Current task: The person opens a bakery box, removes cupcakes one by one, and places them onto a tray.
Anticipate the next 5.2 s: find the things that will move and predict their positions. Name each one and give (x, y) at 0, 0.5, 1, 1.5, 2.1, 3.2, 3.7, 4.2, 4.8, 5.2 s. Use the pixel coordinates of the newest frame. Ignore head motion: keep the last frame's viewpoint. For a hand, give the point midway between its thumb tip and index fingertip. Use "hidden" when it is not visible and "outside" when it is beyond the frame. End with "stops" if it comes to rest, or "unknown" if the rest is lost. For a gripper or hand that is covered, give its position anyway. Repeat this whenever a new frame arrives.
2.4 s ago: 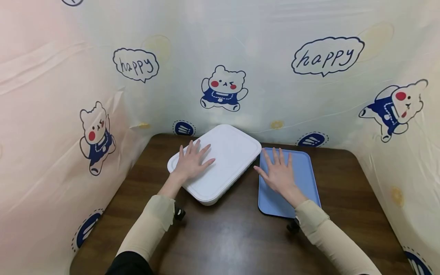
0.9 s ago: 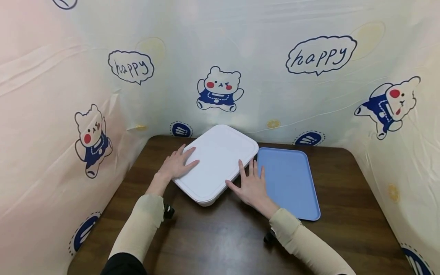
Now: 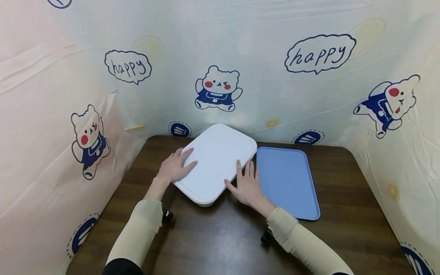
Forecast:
left hand: (188, 155) (187, 158) (187, 160) (186, 160) (184, 160) (186, 170) (189, 173) (190, 173) (192, 166) (192, 167)

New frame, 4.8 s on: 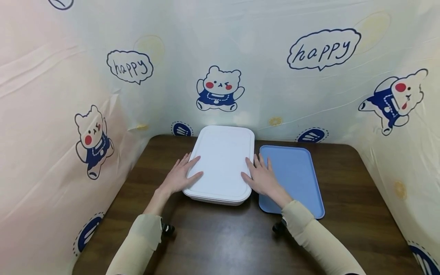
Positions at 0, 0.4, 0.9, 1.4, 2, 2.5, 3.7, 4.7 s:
white box lid: (221, 162) (220, 162) (221, 163) (221, 162) (221, 162) (219, 159) (195, 159) (161, 168)
right hand: (238, 165) (239, 165) (240, 164) (241, 161) (239, 163) (238, 160) (213, 159) (175, 172)

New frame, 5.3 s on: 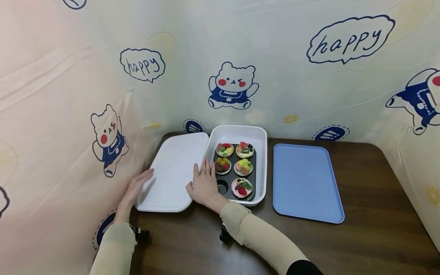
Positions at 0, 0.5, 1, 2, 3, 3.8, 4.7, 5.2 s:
left hand: (145, 173) (146, 172) (152, 175) (156, 171) (206, 171) (209, 176) unknown
right hand: (186, 173) (184, 173) (184, 177) (208, 167) (238, 149) (235, 148) (237, 151) (235, 144)

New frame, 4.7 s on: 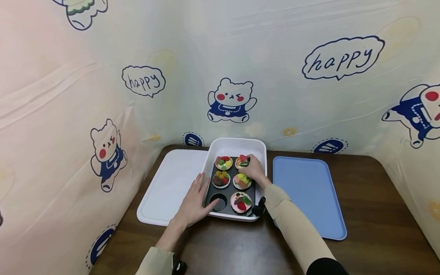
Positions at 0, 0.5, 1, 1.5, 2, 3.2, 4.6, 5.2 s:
cream cupcake with strawberry and dark berries: (243, 162) (242, 158) (243, 155) (241, 156) (245, 154) (296, 159) (315, 165) (312, 166)
right hand: (236, 164) (234, 158) (234, 154) (232, 156) (235, 153) (288, 158) (308, 165) (306, 165)

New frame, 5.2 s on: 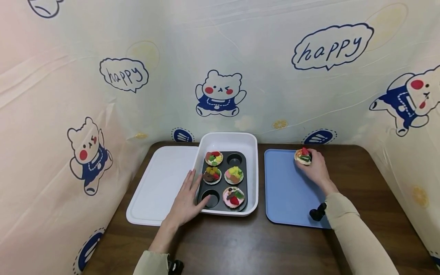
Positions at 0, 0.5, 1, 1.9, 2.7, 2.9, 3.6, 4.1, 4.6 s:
right hand: (297, 157) (297, 156) (284, 154) (241, 169) (224, 178) stops

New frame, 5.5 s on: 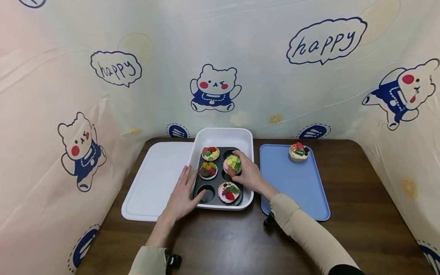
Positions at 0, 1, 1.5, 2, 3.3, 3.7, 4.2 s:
pink cupcake with yellow and green fruit: (232, 165) (236, 163) (245, 161) (257, 160) (270, 164) (275, 165) (282, 166)
right hand: (225, 164) (229, 163) (237, 160) (247, 160) (262, 163) (267, 165) (275, 166)

